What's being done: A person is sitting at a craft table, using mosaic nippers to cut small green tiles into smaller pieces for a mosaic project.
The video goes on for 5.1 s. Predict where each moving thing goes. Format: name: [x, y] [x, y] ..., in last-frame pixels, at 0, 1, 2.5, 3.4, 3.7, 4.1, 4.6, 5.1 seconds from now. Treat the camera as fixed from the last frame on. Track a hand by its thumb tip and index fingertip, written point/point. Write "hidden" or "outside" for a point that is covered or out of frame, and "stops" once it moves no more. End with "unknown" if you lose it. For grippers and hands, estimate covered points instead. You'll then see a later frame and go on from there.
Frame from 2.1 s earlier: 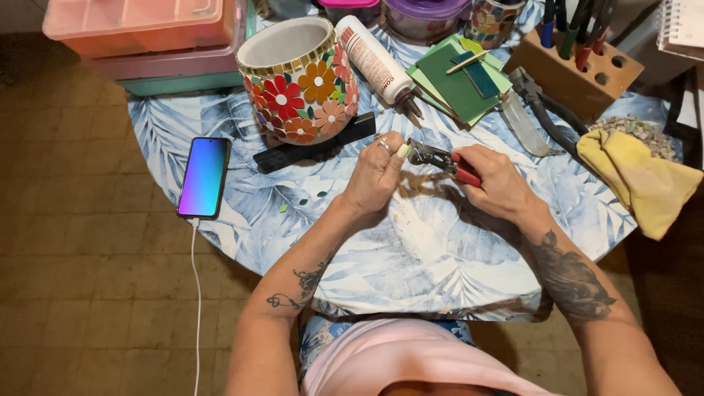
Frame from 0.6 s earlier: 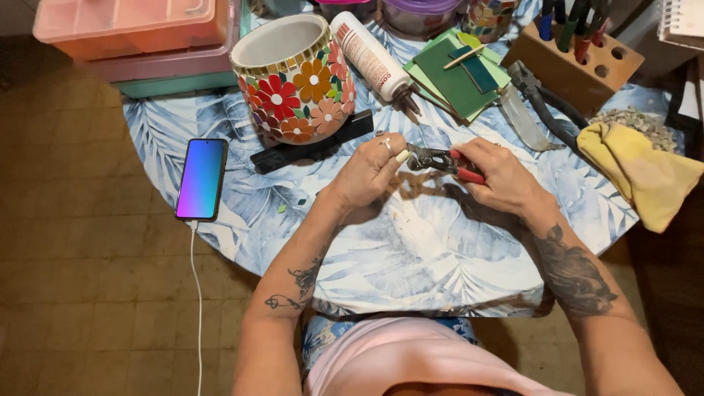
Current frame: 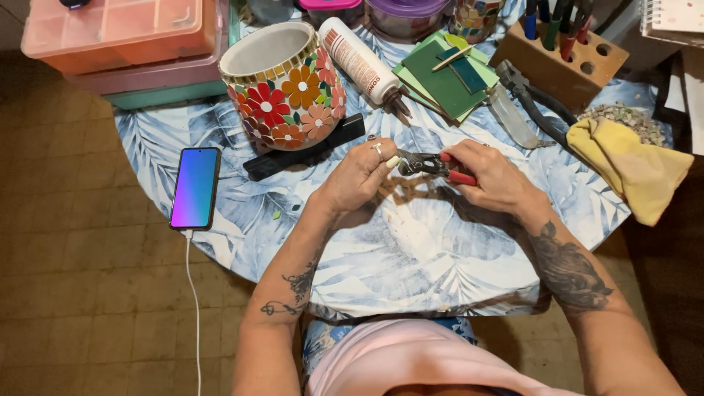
red-handled mosaic nippers: [433, 166] [437, 166] [457, 154] [524, 184] [428, 232] [323, 263] [265, 265] [264, 266]
yellow cloth: [630, 165] [630, 165] [630, 165] [630, 165] [630, 165] [609, 138] [412, 264] [377, 216]
left hand: [395, 159]/[387, 172] [394, 158]/[389, 173] [358, 193]/[359, 193] [357, 240]/[342, 193] [424, 267]/[417, 192] [356, 253]/[336, 229] [322, 249]/[290, 235] [320, 249]/[290, 238]
right hand: [457, 185]/[442, 157] [456, 180]/[447, 163] [428, 184]/[416, 176] [468, 216]/[464, 194] [445, 266]/[439, 178] [604, 155]/[607, 142] [362, 267]/[339, 265] [329, 185]/[324, 169]

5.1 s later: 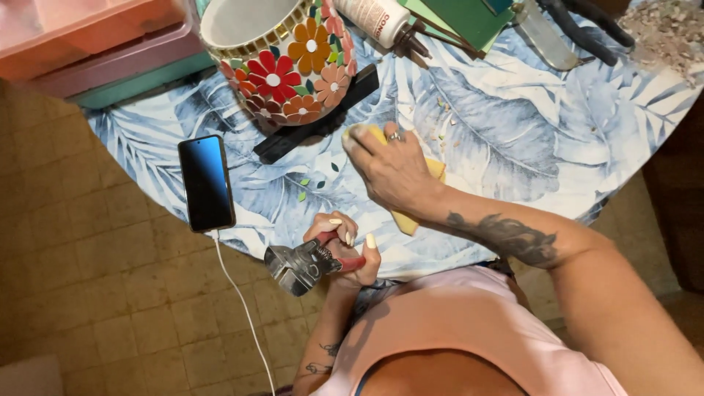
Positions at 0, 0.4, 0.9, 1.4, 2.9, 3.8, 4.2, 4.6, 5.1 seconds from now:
red-handled mosaic nippers: [313, 262] [322, 253] [325, 243] [341, 234] [479, 115] [525, 77] stops
yellow cloth: [401, 176] [435, 141] [538, 132] [495, 134] [652, 62] stops
left hand: [370, 234]/[337, 230] [375, 233]/[347, 227] [382, 229]/[361, 236] [397, 228]/[374, 211] [448, 214]/[423, 162] [418, 218]/[425, 214] [469, 145]/[488, 141] [454, 131]/[464, 129] [450, 137]/[459, 135]
right hand: [357, 159]/[347, 142] [408, 114]/[403, 86] [527, 111]/[522, 82] [486, 115]/[468, 90] [497, 108]/[489, 114] [563, 29]/[575, 25] outside outside [449, 29]/outside

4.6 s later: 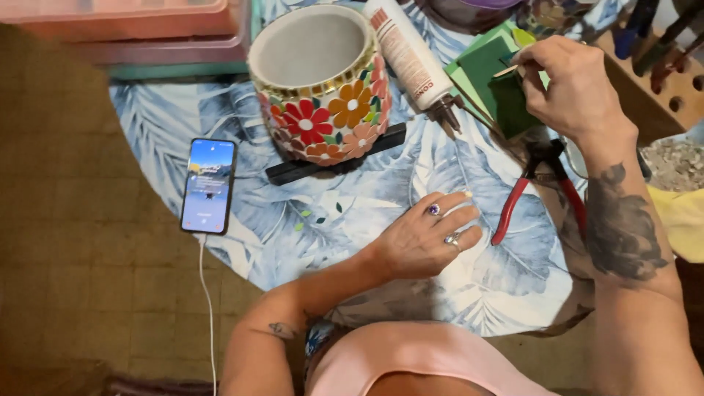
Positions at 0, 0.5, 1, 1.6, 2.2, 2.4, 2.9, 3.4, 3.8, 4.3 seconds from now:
red-handled mosaic nippers: [541, 178] [541, 178] [541, 178] [541, 178] [541, 178] [541, 178] [541, 178] [541, 178] [541, 178] [559, 192]
thin wooden stick: [508, 70] [523, 78] [538, 86] stops
dark teal glass strip: [521, 77] [514, 73] [511, 75] [508, 86] hidden hidden hidden [521, 100] stops
small dark green rectangular tile: hidden hidden hidden hidden hidden hidden hidden [475, 173] [455, 200] [443, 184]
left hand: [465, 230]/[475, 230] [460, 234]/[469, 234] [471, 239]/[472, 239] [470, 236]/[470, 244] [462, 240]/[466, 242] [460, 241]/[465, 242] [456, 248]/[469, 244] [451, 210]/[441, 159] [444, 211]/[455, 188] [440, 205]/[447, 178]
right hand: [523, 68]/[518, 61] [487, 117]/[516, 56] [507, 137]/[515, 97] [517, 137]/[525, 98] [485, 29]/[487, 26] [486, 27]/[493, 37] [484, 35]/[487, 40] [498, 160]/[495, 159] [509, 205]/[518, 202] [532, 215]/[540, 230]

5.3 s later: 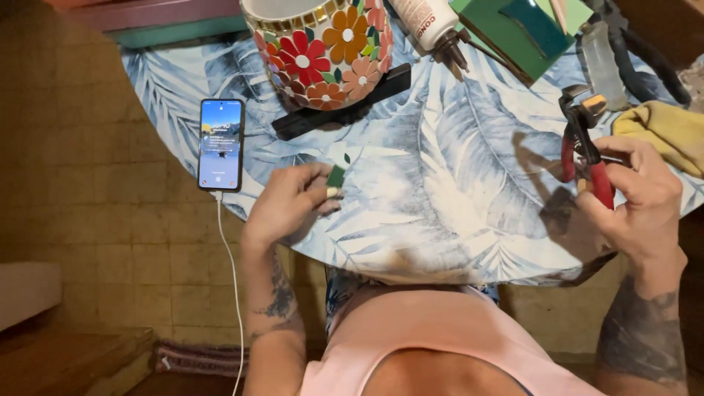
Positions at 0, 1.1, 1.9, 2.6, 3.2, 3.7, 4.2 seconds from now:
red-handled mosaic nippers: [583, 148] [578, 138] [543, 168] [534, 143] [534, 144] [532, 145] [703, 144]
small dark green rectangular tile: [336, 177] [486, 133] [476, 133] [474, 140] [475, 141] [464, 142] [426, 114]
left hand: [329, 188]/[323, 198] [486, 135]/[494, 136] [472, 127]/[477, 137] [472, 133]/[478, 139] [473, 133]/[480, 141] [465, 144]/[471, 141] [511, 161]/[516, 156]
right hand: [585, 177]/[589, 180] [580, 161]/[589, 137] [550, 189]/[532, 173] [572, 175]/[567, 147] [574, 175]/[568, 152] [561, 160]/[566, 157] [660, 156]/[641, 167]

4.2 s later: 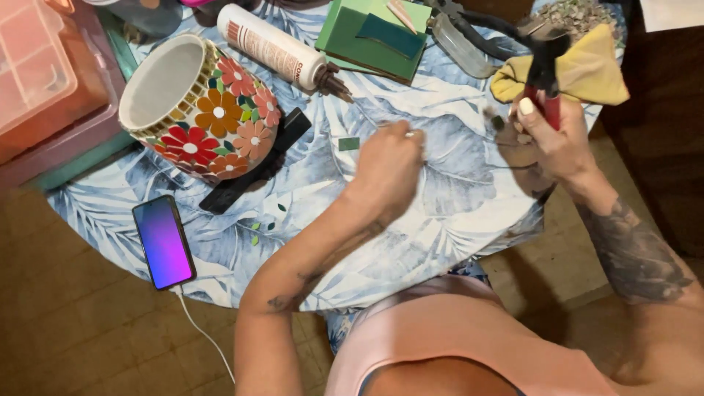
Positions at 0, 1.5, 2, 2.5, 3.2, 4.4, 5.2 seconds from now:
red-handled mosaic nippers: [543, 82] [438, 73] [430, 112] [423, 124] [442, 116] [442, 119] [443, 87]
left hand: [412, 155]/[415, 149] [391, 158]/[397, 149] [399, 166]/[393, 161] [396, 176]/[393, 178] [399, 177]/[399, 174] [408, 189]/[405, 187] [379, 143]/[377, 147]
right hand: [521, 104]/[515, 117] [413, 125]/[412, 108] [404, 153]/[398, 140] [402, 158]/[400, 148] [414, 161]/[419, 138] [421, 167]/[416, 144] [443, 104]/[446, 115]

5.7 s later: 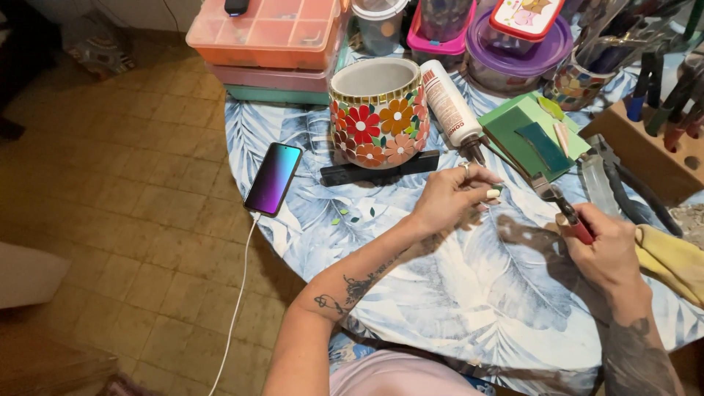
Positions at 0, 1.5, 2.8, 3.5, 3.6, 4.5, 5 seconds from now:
red-handled mosaic nippers: [564, 208] [557, 211] [530, 213] [530, 214] [529, 214] stops
left hand: [493, 192]/[500, 182] [493, 191]/[501, 185] [502, 184]/[505, 175] [505, 188]/[507, 179] [504, 185]/[505, 180] [498, 191]/[495, 198] [501, 192]/[497, 203]
right hand: [564, 224]/[566, 226] [565, 230]/[567, 219] [543, 240]/[550, 212] [541, 241]/[547, 212] [541, 242]/[547, 216] [538, 242]/[543, 218] [543, 242]/[546, 226]

